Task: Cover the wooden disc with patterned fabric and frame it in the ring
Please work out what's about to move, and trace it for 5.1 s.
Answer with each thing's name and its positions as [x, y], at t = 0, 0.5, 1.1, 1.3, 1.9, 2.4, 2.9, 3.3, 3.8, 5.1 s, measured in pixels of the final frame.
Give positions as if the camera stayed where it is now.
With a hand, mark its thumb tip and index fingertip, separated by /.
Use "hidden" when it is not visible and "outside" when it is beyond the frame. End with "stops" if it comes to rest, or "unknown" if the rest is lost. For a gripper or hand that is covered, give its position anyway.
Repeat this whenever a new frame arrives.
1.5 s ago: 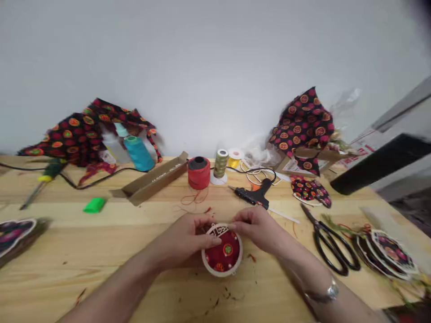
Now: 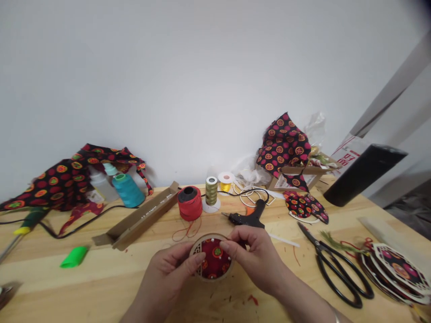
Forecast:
round wooden ring ornament with red patterned fabric: [212, 257] [211, 258] [205, 248] [205, 248] [216, 300] [216, 307] [217, 281] [214, 294] [212, 301] [210, 303]
left hand: [208, 253]/[212, 238] [208, 250]/[211, 237] [201, 240]/[204, 231] [201, 242]/[205, 233] [217, 288]/[229, 296] [216, 292]/[229, 300] [209, 263]/[212, 250] [202, 278]/[200, 278] [192, 287]/[202, 288] [195, 310]/[197, 268]
right hand: [222, 242]/[229, 256] [216, 238]/[221, 250] [216, 247]/[222, 258] [216, 246]/[225, 258] [216, 268]/[217, 274] [221, 276]/[224, 284] [221, 252]/[225, 261] [221, 261]/[236, 278] [225, 270]/[235, 290] [223, 321]/[213, 269]

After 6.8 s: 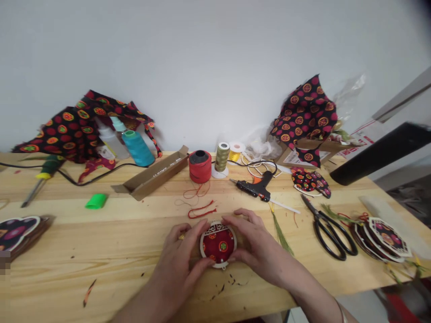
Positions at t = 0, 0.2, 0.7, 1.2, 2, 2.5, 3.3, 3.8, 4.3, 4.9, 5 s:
left hand: [203, 250]/[206, 223] [202, 250]/[207, 222] [203, 248]/[206, 221] [206, 257]/[208, 221] [206, 257]/[207, 223] [209, 259]/[213, 232] [207, 257]/[214, 233] [210, 255]/[209, 220] stops
right hand: [230, 257]/[223, 220] [230, 256]/[223, 219] [229, 258]/[223, 220] [227, 271]/[222, 221] [227, 264]/[218, 224] [229, 262]/[217, 224] [226, 263]/[217, 228] [225, 262]/[218, 229] [229, 262]/[222, 223] [254, 270]/[230, 257] [248, 275]/[230, 258]

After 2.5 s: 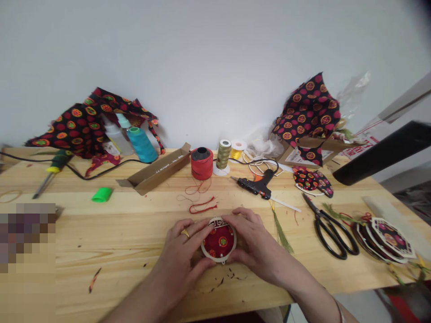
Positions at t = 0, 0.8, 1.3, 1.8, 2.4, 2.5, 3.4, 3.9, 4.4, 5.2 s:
left hand: [209, 253]/[213, 227] [207, 251]/[214, 228] [210, 249]/[209, 215] [210, 250]/[208, 215] [211, 249]/[208, 216] [211, 249]/[207, 217] [210, 249]/[208, 217] [204, 244]/[210, 220] [202, 244]/[207, 217] [203, 246]/[205, 218]
right hand: [228, 256]/[217, 219] [225, 256]/[217, 223] [225, 256]/[218, 224] [228, 256]/[222, 218] [252, 264]/[230, 251] [247, 268]/[229, 252] [252, 267]/[227, 253] [249, 268]/[227, 252] [243, 252]/[230, 229] [228, 252]/[223, 217]

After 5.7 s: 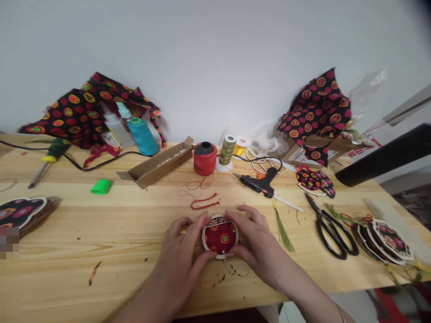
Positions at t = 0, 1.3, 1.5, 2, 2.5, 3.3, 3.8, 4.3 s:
thin red thread: [200, 184] [200, 184] [200, 184] [200, 184] [200, 184] [196, 180] [180, 181] [180, 181]
left hand: [206, 244]/[208, 214] [208, 243]/[211, 221] [208, 244]/[212, 222] [185, 225]/[194, 220] [186, 190]/[207, 185] [179, 194]/[191, 196] [162, 168]/[166, 170] unknown
right hand: [231, 248]/[224, 215] [232, 248]/[224, 213] [232, 248]/[223, 214] [251, 227]/[258, 248] [248, 233]/[261, 257] [244, 235]/[256, 256] stops

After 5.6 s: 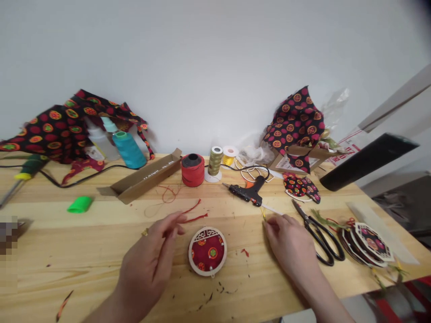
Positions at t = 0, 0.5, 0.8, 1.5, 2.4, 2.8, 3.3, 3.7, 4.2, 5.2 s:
green tassel with yellow cord: [265, 223] [232, 265] [206, 278] [211, 308] [232, 309] [236, 316] stops
left hand: [174, 233]/[179, 212] [207, 250]/[215, 250] [211, 253]/[216, 258] [222, 282]/[225, 311] [202, 278]/[208, 268] [200, 277]/[201, 224] [207, 273]/[205, 220] [203, 257]/[210, 218] [199, 256]/[210, 218] [202, 266]/[215, 223]
right hand: [268, 221]/[269, 227] [238, 257]/[236, 270] [217, 269]/[212, 280] [216, 264]/[220, 277] [231, 272]/[230, 284] [232, 289]/[235, 303] [235, 282]/[237, 298] [234, 281]/[237, 297] [234, 277]/[233, 293] [231, 281]/[228, 297]

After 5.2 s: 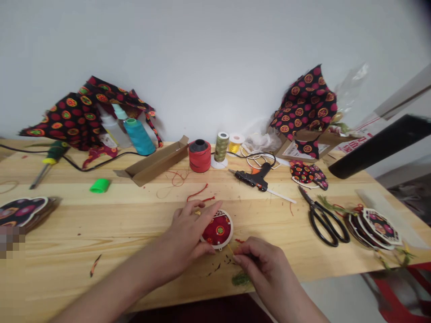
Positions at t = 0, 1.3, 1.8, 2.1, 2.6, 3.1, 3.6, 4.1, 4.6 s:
left hand: [210, 240]/[222, 204] [207, 242]/[236, 211] [209, 243]/[234, 204] [213, 242]/[228, 194] [211, 246]/[230, 196] [210, 246]/[229, 196] [210, 247]/[229, 197] [210, 246]/[226, 198] [207, 241]/[221, 197]
right hand: [237, 253]/[234, 266] [238, 254]/[233, 265] [242, 252]/[239, 265] [239, 249]/[236, 263] [235, 249]/[230, 262] [234, 249]/[230, 261] [232, 247]/[227, 255] [225, 249]/[218, 238] [221, 242]/[212, 243]

